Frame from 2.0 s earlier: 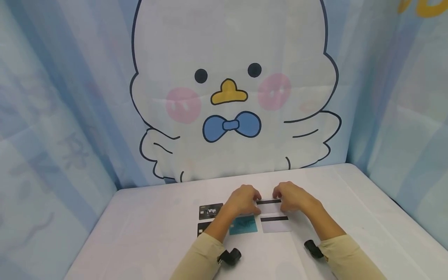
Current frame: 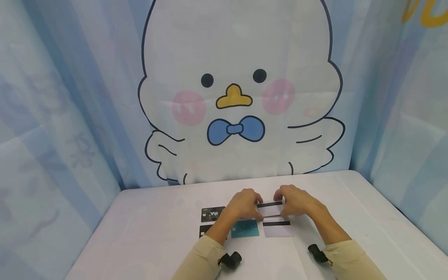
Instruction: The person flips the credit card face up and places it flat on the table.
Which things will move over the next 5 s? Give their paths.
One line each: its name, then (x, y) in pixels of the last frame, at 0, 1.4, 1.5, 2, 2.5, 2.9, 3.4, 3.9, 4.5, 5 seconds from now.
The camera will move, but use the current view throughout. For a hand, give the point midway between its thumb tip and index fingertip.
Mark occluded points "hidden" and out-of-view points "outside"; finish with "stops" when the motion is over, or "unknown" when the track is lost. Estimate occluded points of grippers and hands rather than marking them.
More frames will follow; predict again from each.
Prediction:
white credit card with black stripe: (271, 208) (271, 205) (272, 205) (272, 205) (273, 205) (274, 205) (274, 204) (274, 202) (274, 199) (271, 198)
left hand: (264, 209) (265, 205) (265, 205) (267, 205) (268, 206) (267, 204) (266, 202) stops
right hand: (278, 207) (275, 206) (275, 206) (272, 207) (269, 207) (269, 206) (270, 204) (270, 199) (270, 196) (272, 195)

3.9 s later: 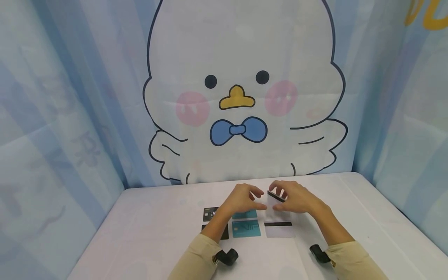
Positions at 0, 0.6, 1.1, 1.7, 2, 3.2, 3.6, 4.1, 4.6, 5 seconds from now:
right hand: (272, 200) (272, 196) (273, 195) (272, 195) (272, 195) (275, 197) (278, 202) (279, 206) stops

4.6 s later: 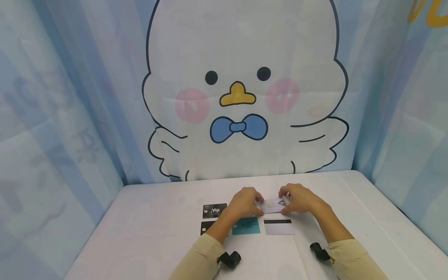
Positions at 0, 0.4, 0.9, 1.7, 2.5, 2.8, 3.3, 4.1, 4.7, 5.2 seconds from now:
left hand: (264, 206) (264, 206) (264, 206) (264, 206) (265, 206) (266, 206) (268, 210) (269, 217) (271, 224) (271, 224)
right hand: (280, 205) (280, 205) (281, 205) (281, 205) (280, 204) (282, 204) (283, 206) (285, 222) (288, 226) (288, 225)

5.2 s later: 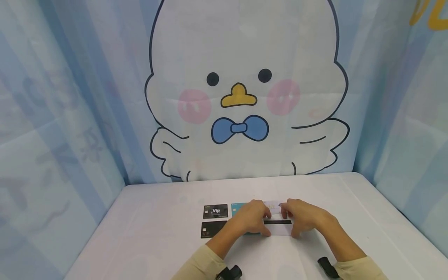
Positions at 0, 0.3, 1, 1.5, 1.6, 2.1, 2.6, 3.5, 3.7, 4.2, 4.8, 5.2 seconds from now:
white credit card with black stripe: (279, 227) (279, 227) (279, 225) (278, 222) (278, 221) (277, 219) (277, 217) (278, 217) (278, 217) (279, 217) (280, 216) (280, 211)
left hand: (271, 225) (272, 225) (271, 225) (269, 221) (269, 221) (268, 218) (269, 216) (272, 216) (272, 216) (272, 216) (271, 212) (268, 210)
right hand: (289, 226) (288, 225) (288, 224) (288, 221) (287, 221) (286, 218) (284, 217) (276, 217) (276, 217) (275, 217) (276, 214) (276, 209)

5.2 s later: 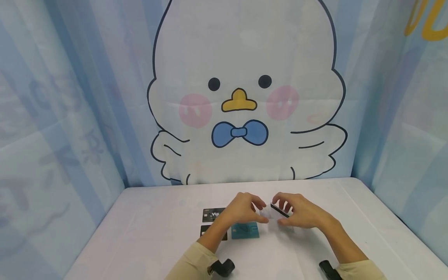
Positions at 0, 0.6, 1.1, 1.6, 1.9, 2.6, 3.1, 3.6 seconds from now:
white credit card with black stripe: (279, 215) (278, 210) (275, 211) (273, 209) (272, 210) (274, 219) (276, 224) (277, 227)
left hand: (267, 213) (266, 211) (267, 210) (268, 211) (267, 213) (268, 219) (269, 225) (270, 228)
right hand: (275, 212) (277, 206) (278, 206) (278, 204) (278, 206) (282, 218) (284, 224) (285, 226)

